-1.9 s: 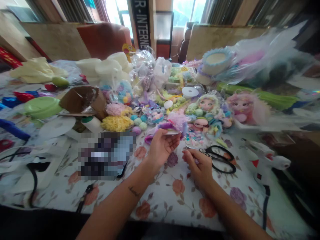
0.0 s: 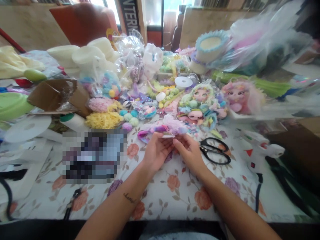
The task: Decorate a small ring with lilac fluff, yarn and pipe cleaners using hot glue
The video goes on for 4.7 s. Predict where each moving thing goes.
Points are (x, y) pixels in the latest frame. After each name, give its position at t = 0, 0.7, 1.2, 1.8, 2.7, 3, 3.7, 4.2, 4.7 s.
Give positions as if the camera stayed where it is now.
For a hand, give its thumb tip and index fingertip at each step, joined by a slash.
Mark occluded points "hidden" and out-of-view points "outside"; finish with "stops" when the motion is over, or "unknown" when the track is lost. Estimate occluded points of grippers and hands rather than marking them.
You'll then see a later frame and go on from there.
lilac fluffy doll-face ornament with pipe cleaner: (169, 129) (169, 132) (170, 132) (170, 132) (158, 121) (150, 123) (151, 125) (151, 122) (156, 124)
left hand: (164, 134)/(170, 134) (171, 139)/(170, 140) (175, 138)/(174, 139) (175, 138)/(176, 138) (152, 127)/(165, 127) (144, 122)/(160, 124) (146, 122)/(156, 133) (162, 132)/(154, 123) (166, 131)/(161, 125)
right hand: (174, 140)/(174, 141) (171, 137)/(168, 138) (173, 138)/(170, 139) (172, 138)/(168, 138) (193, 131)/(193, 130) (208, 127)/(209, 128) (204, 128)/(203, 132) (197, 130)/(197, 133) (196, 131)/(198, 137)

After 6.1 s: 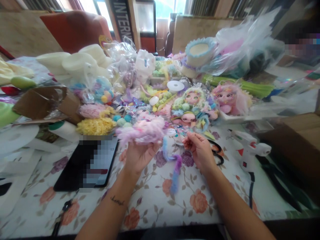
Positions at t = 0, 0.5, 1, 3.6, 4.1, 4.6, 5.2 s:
lilac fluffy doll-face ornament with pipe cleaner: (144, 131) (145, 132) (146, 134) (168, 146) (165, 138) (160, 136) (161, 136)
right hand: (187, 132)/(187, 140) (185, 135)/(186, 135) (189, 131)/(187, 140) (187, 137)/(181, 134) (183, 137)/(179, 131) (177, 144)/(178, 133) (160, 161)/(160, 140)

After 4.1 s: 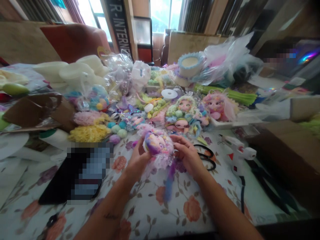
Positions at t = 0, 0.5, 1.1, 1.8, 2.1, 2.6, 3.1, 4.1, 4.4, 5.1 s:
lilac fluffy doll-face ornament with pipe cleaner: (158, 145) (154, 142) (154, 143) (152, 142) (153, 140) (153, 140) (155, 140) (156, 141) stops
right hand: (175, 143)/(172, 137) (170, 150)/(171, 139) (154, 168)/(154, 146) (157, 162)/(154, 148) (158, 164)/(155, 148) (160, 160)/(155, 150) (160, 159)/(154, 147) (161, 158)/(153, 150) stops

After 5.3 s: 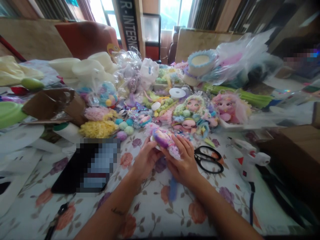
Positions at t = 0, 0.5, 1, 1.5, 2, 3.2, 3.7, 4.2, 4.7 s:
lilac fluffy doll-face ornament with pipe cleaner: (163, 141) (161, 140) (146, 134) (144, 133) (155, 138) (163, 144) (164, 145) stops
left hand: (157, 140)/(159, 135) (160, 139)/(159, 140) (145, 133)/(145, 136) (141, 131)/(142, 134) (156, 136)/(152, 140) (166, 143)/(158, 145) (167, 144)/(159, 146) stops
right hand: (169, 158)/(160, 148) (171, 156)/(166, 148) (185, 146)/(189, 150) (191, 141)/(188, 140) (177, 156)/(170, 153) (174, 148)/(175, 148) (174, 148)/(175, 150) (177, 147)/(177, 151) (178, 147)/(178, 149)

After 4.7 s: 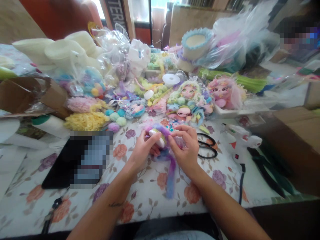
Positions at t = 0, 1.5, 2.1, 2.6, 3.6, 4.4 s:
lilac fluffy doll-face ornament with pipe cleaner: (159, 135) (160, 133) (161, 134) (159, 130) (155, 129) (154, 128)
left hand: (160, 132)/(155, 136) (162, 135)/(155, 131) (161, 133)/(157, 135) (153, 128)/(159, 135) (153, 128)/(152, 129) (163, 138)/(150, 129)
right hand: (172, 135)/(172, 137) (165, 138)/(172, 126) (173, 133)/(175, 126) (163, 148)/(160, 137) (168, 143)/(163, 137) (170, 140)/(168, 131)

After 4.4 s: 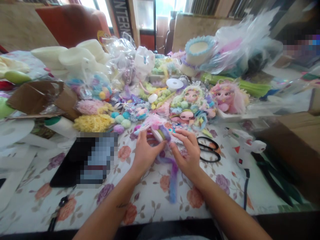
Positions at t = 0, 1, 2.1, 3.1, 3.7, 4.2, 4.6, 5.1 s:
lilac fluffy doll-face ornament with pipe cleaner: (158, 130) (145, 128) (163, 133) (177, 133) (170, 137) (169, 138) (163, 140) (162, 142)
right hand: (174, 142)/(172, 133) (157, 182)/(141, 172) (159, 146)/(166, 127) (177, 145)/(177, 129) (168, 147)/(172, 132) (171, 145)/(172, 133) (174, 150)/(167, 137) (167, 149)/(166, 134)

